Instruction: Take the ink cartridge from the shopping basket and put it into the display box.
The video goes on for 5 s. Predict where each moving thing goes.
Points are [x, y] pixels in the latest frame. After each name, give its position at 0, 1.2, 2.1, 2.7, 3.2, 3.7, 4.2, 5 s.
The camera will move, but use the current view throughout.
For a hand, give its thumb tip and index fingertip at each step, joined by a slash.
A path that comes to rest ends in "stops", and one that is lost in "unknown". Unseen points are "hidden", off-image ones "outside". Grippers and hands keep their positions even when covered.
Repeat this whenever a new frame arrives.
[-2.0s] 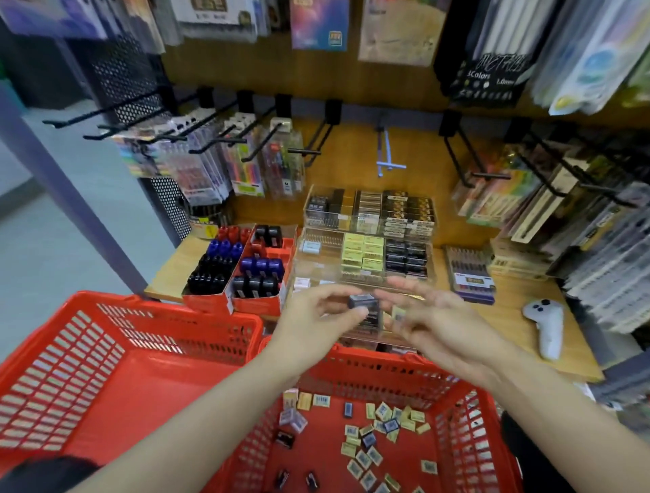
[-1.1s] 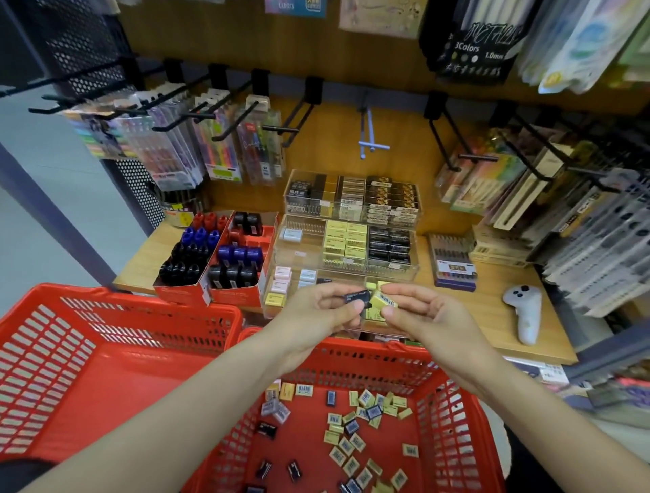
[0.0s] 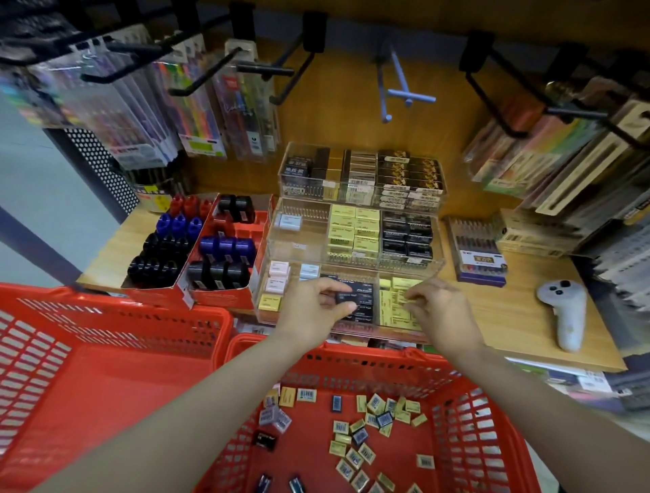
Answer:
small black box: [342, 298] hidden [344, 276] [344, 276] [344, 276] [344, 276] hidden hidden
handful of small yellow and black boxes: [380, 411] [380, 411] [380, 411] [371, 423] [355, 431] [364, 439] [362, 449] [373, 343]
small black box: hidden hidden hidden hidden hidden hidden [349, 485] [321, 398]
left hand: [354, 301]/[352, 286] [318, 309]/[323, 307] [320, 476]/[322, 425] [359, 471]/[355, 415] [337, 449]/[339, 427] [349, 406]/[362, 420] [372, 387]/[390, 429] [401, 337]/[409, 313]
right hand: [406, 306]/[406, 295] [350, 284]/[354, 275] [408, 481]/[409, 441] [369, 436]/[392, 398] [366, 451]/[367, 409] [355, 467]/[358, 423] [365, 458]/[366, 401] [414, 329]/[408, 300]

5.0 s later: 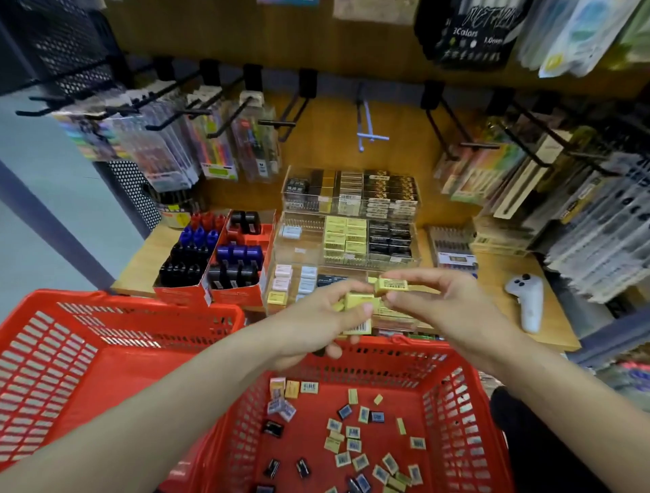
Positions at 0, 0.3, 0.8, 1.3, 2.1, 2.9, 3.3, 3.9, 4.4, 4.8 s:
handful of small yellow and black boxes: [356, 311] [352, 294] [348, 299] [329, 293] [340, 302] [351, 314] [330, 300] [332, 301] [332, 289] [325, 293]
small yellow box: [392, 285] [383, 275] [384, 279] [425, 289] [408, 299] hidden hidden hidden hidden hidden
small yellow box: hidden hidden hidden hidden hidden [363, 297] [406, 293] [391, 297] hidden hidden
small yellow box: hidden hidden hidden hidden hidden [359, 324] [339, 308] [343, 310] [350, 301] [418, 301]
small black box: [319, 352] [317, 332] [308, 340] [298, 332] [308, 340] [317, 342] [308, 333] [312, 335] [330, 330] [328, 327]
left hand: [376, 304]/[383, 289] [370, 284]/[377, 274] [365, 292]/[374, 275] [339, 282]/[344, 272] [348, 293]/[354, 281] [371, 298]/[376, 293] [347, 289]/[344, 292] [351, 293]/[348, 292] [356, 319]/[358, 282] [342, 320]/[348, 278]
right hand: [385, 297]/[380, 278] [377, 292]/[379, 256] [389, 274]/[377, 278] [427, 292]/[429, 286] [398, 306]/[404, 291] [368, 311]/[357, 288] [403, 297]/[406, 287] [391, 304]/[393, 302] [355, 312]/[350, 294] [419, 307]/[418, 294]

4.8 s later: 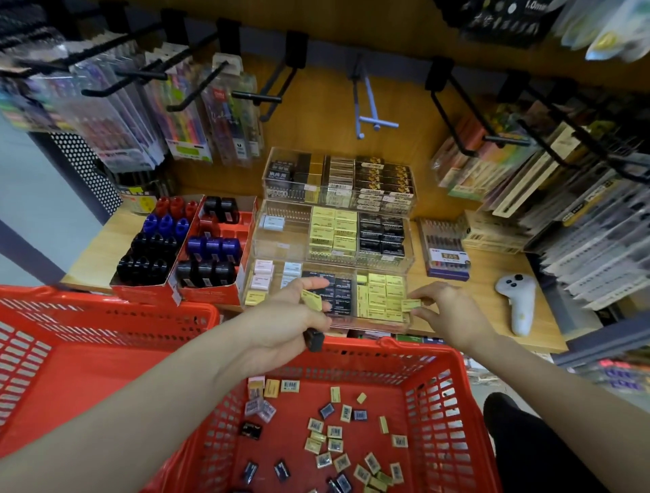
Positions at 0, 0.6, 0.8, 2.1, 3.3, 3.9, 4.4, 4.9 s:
small yellow box: [410, 304] [395, 296] hidden hidden hidden hidden hidden hidden
small yellow box: hidden [337, 306] [340, 305] [385, 304] hidden hidden hidden hidden
small yellow box: hidden hidden hidden [329, 301] [398, 307] hidden hidden hidden
small black box: [314, 340] hidden hidden [322, 324] [325, 309] [342, 316] [341, 309] [342, 290]
small yellow box: hidden hidden hidden hidden hidden [319, 319] [299, 317] [291, 291]
left hand: [330, 332]/[338, 284] [339, 339]/[347, 291] [345, 335]/[353, 289] [337, 312]/[338, 291] [341, 320]/[350, 299] [356, 331]/[348, 312] [324, 338]/[321, 306] [302, 293]/[302, 283]
right hand: [411, 311]/[410, 296] [387, 304]/[388, 287] [353, 286]/[347, 285] [382, 306]/[384, 301] [391, 315]/[391, 300] [394, 294]/[388, 296] [348, 305]/[345, 302] [337, 291]/[341, 279]

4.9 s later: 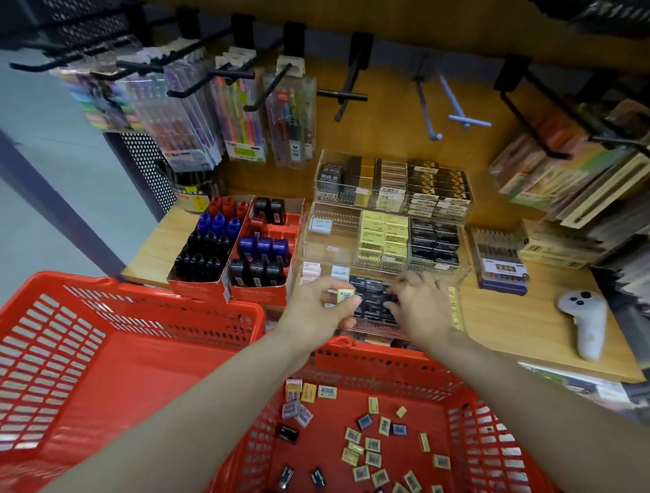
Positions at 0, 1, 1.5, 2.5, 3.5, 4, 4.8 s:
small yellow box: [345, 296] [393, 302] [461, 293] [428, 284] stops
handful of small yellow boxes: hidden hidden hidden [373, 450] [373, 450] [373, 450] [386, 437]
left hand: [358, 298]/[357, 288] [390, 310]/[407, 292] [369, 326]/[384, 293] [340, 366]/[368, 322] [362, 478]/[348, 425] [358, 469]/[343, 409] [384, 474]/[372, 415]
right hand: [385, 298]/[388, 286] [406, 312]/[398, 295] [454, 302]/[454, 285] [428, 322]/[418, 311] outside/[391, 488] [408, 448]/[418, 414] [383, 463]/[380, 412]

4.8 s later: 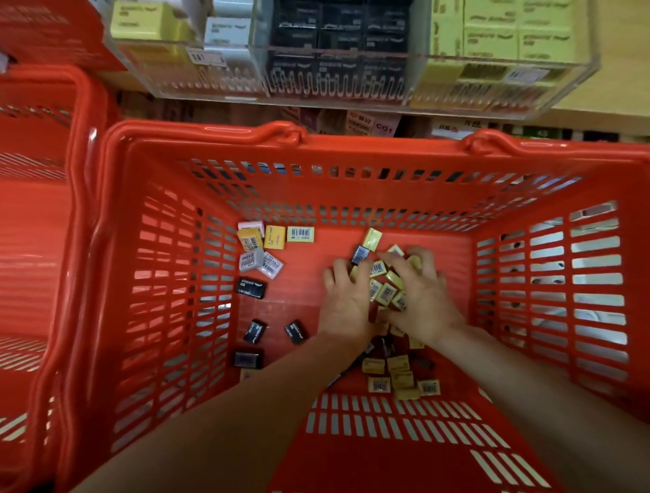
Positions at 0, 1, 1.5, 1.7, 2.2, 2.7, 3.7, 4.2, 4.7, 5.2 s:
handful of small yellow boxes: [382, 287] [324, 291] [328, 290] [357, 297] [326, 299] [313, 303] [284, 321] [196, 187] hidden hidden
small yellow box: hidden hidden hidden hidden hidden hidden hidden [362, 262] hidden outside
small black box: hidden hidden hidden hidden hidden hidden [309, 312] [281, 298] hidden hidden
left hand: [381, 321]/[367, 258] [329, 305]/[336, 290] [337, 292]/[349, 278] [355, 273]/[365, 276] [321, 260]/[345, 275] [319, 269]/[336, 284] [317, 283]/[318, 286] [365, 235]/[329, 202] unknown
right hand: [379, 311]/[377, 254] [380, 333]/[382, 287] [389, 333]/[375, 309] [382, 325]/[366, 320] [385, 299]/[386, 263] [363, 314]/[363, 281] [346, 308]/[350, 284] [373, 291]/[378, 265] unknown

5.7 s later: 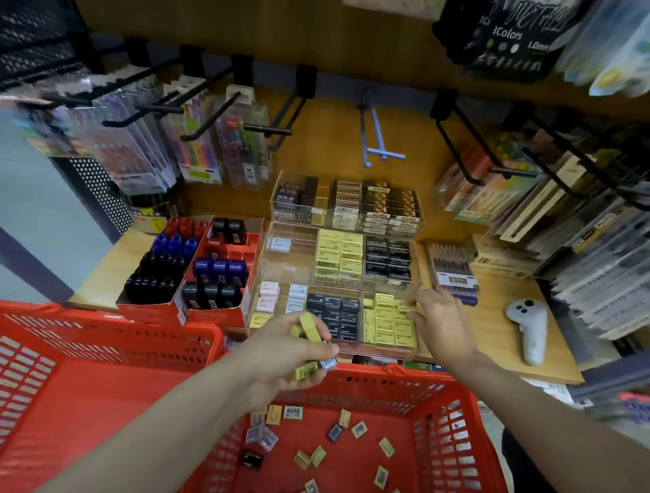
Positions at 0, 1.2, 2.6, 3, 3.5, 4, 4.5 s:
handful of small yellow boxes: [309, 345] [321, 355] [314, 358] [317, 358] [318, 362] [307, 342] [310, 325]
small yellow box: hidden [339, 350] [373, 316] [380, 325] [372, 329] hidden hidden
small black box: [328, 363] [329, 394] [335, 372] [338, 371] [338, 376] [327, 339] [339, 321]
left hand: [344, 350]/[330, 338] [356, 373]/[354, 354] [351, 354]/[342, 345] [355, 354]/[344, 344] [355, 357]/[346, 347] [333, 344]/[329, 320] [348, 330]/[344, 307]
right hand: [410, 318]/[408, 305] [332, 362]/[325, 336] [370, 328]/[370, 310] [384, 318]/[376, 314] [373, 326]/[367, 319] [399, 320]/[372, 293] [349, 322]/[335, 317]

